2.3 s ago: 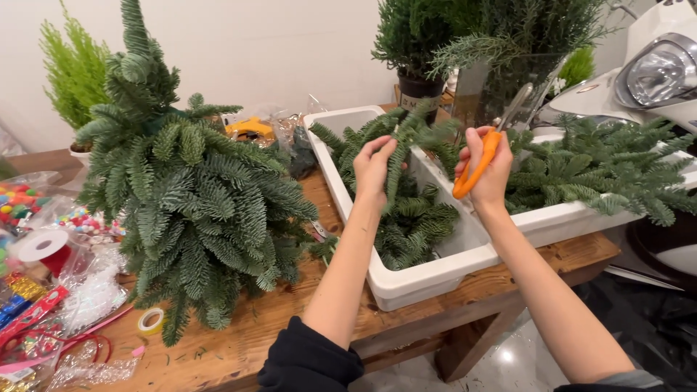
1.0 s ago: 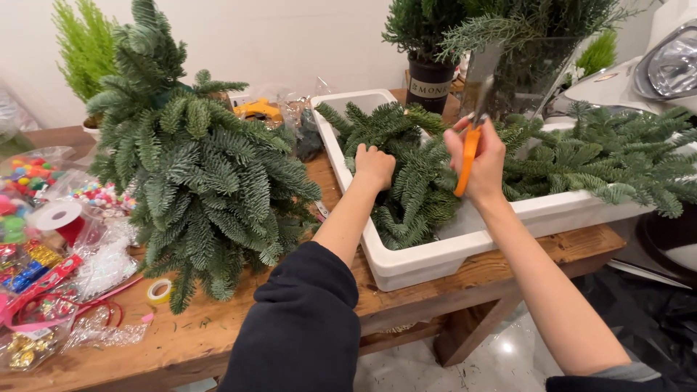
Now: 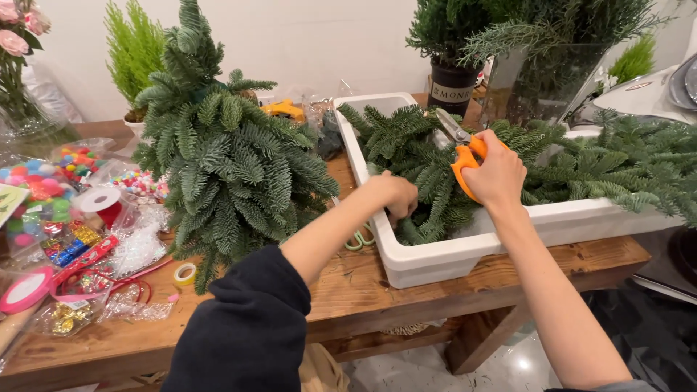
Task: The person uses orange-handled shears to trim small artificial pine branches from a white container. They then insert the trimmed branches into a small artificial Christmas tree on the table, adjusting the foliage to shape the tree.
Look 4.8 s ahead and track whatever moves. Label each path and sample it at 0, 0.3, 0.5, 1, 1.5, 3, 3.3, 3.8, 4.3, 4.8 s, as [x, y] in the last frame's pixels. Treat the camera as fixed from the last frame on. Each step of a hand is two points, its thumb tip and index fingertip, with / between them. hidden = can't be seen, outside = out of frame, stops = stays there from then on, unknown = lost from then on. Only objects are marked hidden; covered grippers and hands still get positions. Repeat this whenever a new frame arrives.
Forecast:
orange-handled shears: [465, 155] [471, 154] [472, 152] [488, 148] [515, 145] [504, 146] [505, 144] [502, 146] [499, 152] [498, 151]
fan-shaped fir branch: [412, 223] [404, 187] [411, 139] [419, 116] [410, 133] hidden hidden hidden hidden hidden
left hand: [392, 222]/[403, 216] [407, 170]/[407, 164] [410, 136]/[399, 133] [414, 94]/[408, 96] [391, 115]/[380, 97] [399, 133]/[412, 134] [405, 142]/[404, 119] [368, 164]/[370, 157] [376, 161]/[376, 157] [374, 148]/[381, 146]
right hand: [467, 159]/[473, 146] [467, 153]/[477, 146] [457, 152]/[477, 143] [470, 138]/[487, 141] [494, 129]/[505, 137] [482, 133]/[496, 141] [481, 134]/[496, 141] stops

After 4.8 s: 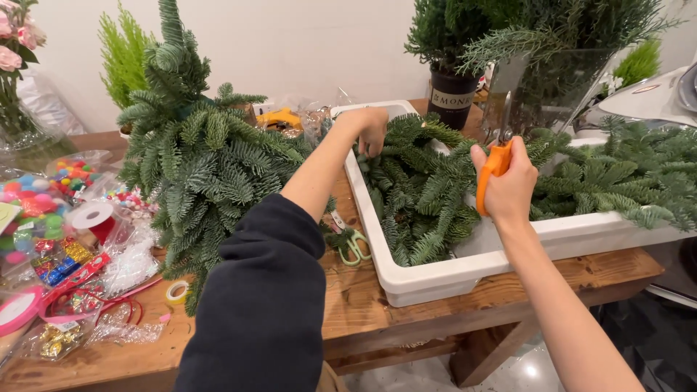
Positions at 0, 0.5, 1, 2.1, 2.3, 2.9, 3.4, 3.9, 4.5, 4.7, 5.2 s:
orange-handled shears: [497, 159] [498, 157] [493, 159] [487, 161] [496, 165] [492, 151] [506, 159] [469, 160] [476, 172] [496, 171] [488, 177]
large fir branch: [387, 180] [398, 165] [410, 190] [409, 169] [417, 169] [421, 180] [410, 189] [412, 188] [422, 214] stops
left hand: [370, 156]/[377, 154] [404, 94]/[412, 97] [367, 177]/[376, 163] [390, 65]/[392, 70] [403, 75]/[409, 79] [426, 106]/[433, 103] [408, 110]/[418, 109] [411, 113]/[421, 113] [409, 125]/[413, 120] [404, 120]/[402, 113] [423, 135]/[420, 126]
right hand: [478, 146]/[491, 153] [476, 146]/[502, 163] [473, 146]/[500, 164] [470, 169]/[481, 141] [484, 172]/[488, 149] [488, 168]/[488, 133] [479, 175]/[476, 158] [463, 165]/[462, 143] [478, 183]/[474, 163] [478, 190]/[490, 167] [470, 196]/[483, 175]

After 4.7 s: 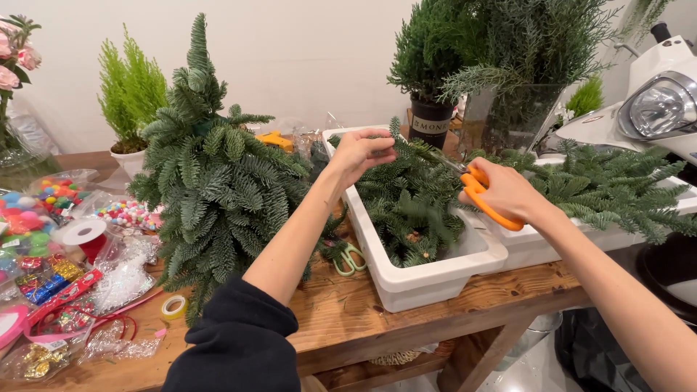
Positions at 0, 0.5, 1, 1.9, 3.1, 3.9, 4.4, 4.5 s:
orange-handled shears: [475, 185] [468, 191] [472, 195] [473, 197] [468, 196] [461, 202] [404, 213] [356, 248]
small fir sprig: [397, 135] [412, 147] [412, 149] [400, 152] [404, 160] [401, 168] [351, 154] [264, 127]
left hand: [394, 140]/[392, 135] [411, 153]/[407, 146] [414, 158]/[410, 150] [394, 160]/[390, 153] [405, 168]/[405, 161] [402, 172]/[403, 165] [350, 158]/[352, 150] [257, 135]/[262, 127]
right hand: [460, 202]/[469, 182] [454, 207]/[463, 189] [458, 208]/[464, 192] [452, 214]/[463, 203] [445, 213]/[462, 211] [442, 218]/[458, 214] [382, 236]/[397, 217] [337, 280]/[348, 255]

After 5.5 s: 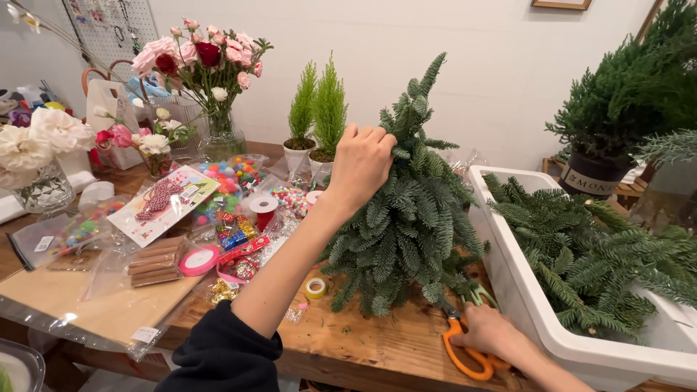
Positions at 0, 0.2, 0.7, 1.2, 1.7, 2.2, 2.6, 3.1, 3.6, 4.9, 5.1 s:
left hand: [387, 149]/[387, 152] [387, 148]/[384, 158] [394, 144]/[394, 146] [399, 143]/[397, 147] [396, 144]/[399, 148] [396, 154]/[400, 142] [394, 149]/[396, 149] [398, 144]/[402, 146] [391, 170]/[396, 145] [368, 148]/[392, 133] [408, 167]/[415, 146]
right hand: [451, 341]/[470, 325] [466, 319]/[485, 328] [423, 118]/[422, 107] [399, 142]/[417, 103] [407, 140]/[423, 102] [402, 140]/[417, 107] [406, 141]/[412, 113] [409, 142]/[411, 118] [405, 139]/[416, 112] [488, 284]/[474, 278] [456, 365]/[447, 340]

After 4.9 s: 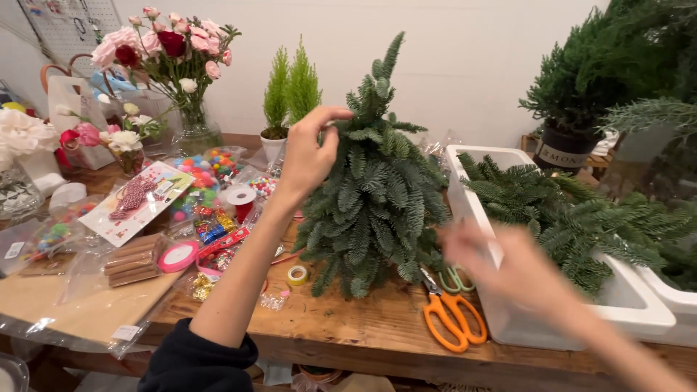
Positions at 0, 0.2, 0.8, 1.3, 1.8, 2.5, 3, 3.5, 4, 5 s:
orange-handled shears: [449, 313] [446, 307] [437, 310] [466, 321] [642, 344] [689, 274] [623, 250] [616, 253] [594, 257] [564, 239]
short fir branch: hidden hidden hidden hidden hidden hidden [517, 192] [534, 164] [565, 175] [549, 178]
left hand: [332, 130]/[355, 114] [372, 147]/[379, 126] [386, 157]/[391, 136] [517, 199]/[529, 203] [589, 233]/[576, 220] [521, 197]/[533, 198] [508, 208]/[509, 184] [525, 163]/[516, 141] [545, 184]/[551, 164] [521, 182]/[522, 165]
right hand: [451, 255]/[439, 251] [430, 334]/[422, 312] [434, 317]/[445, 295] [469, 339]/[466, 301] [648, 365]/[619, 311] [678, 268]/[672, 255] [615, 236]/[614, 227] [609, 240]/[608, 231] [592, 239]/[583, 245] [560, 208]/[547, 228]

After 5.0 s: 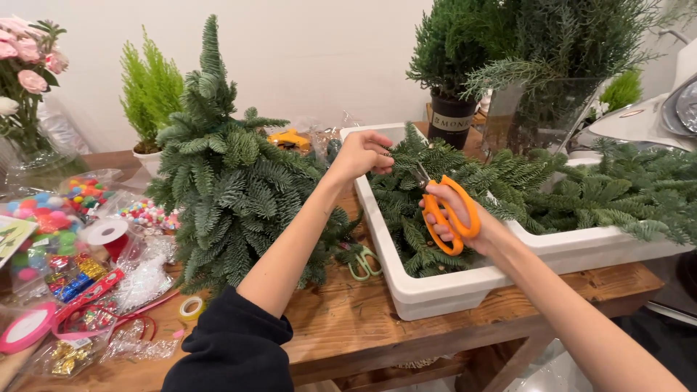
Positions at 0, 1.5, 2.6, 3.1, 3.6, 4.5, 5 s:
orange-handled shears: [444, 207] [462, 217] [462, 222] [463, 224] [472, 213] [459, 228] [325, 324]
small fir sprig: [394, 159] [390, 162] [394, 171] [393, 178] [396, 164] [382, 165] [242, 85]
left hand: [391, 162]/[391, 144] [396, 171]/[397, 147] [391, 175]/[398, 153] [394, 180]/[394, 162] [392, 165]/[390, 144] [379, 176]/[390, 157] [213, 56]/[255, 53]
right hand: [425, 183]/[421, 203] [435, 233]/[456, 207] [434, 238]/[455, 217] [440, 236]/[455, 220] [444, 220]/[458, 215] [435, 239]/[455, 229] [329, 344]/[341, 323]

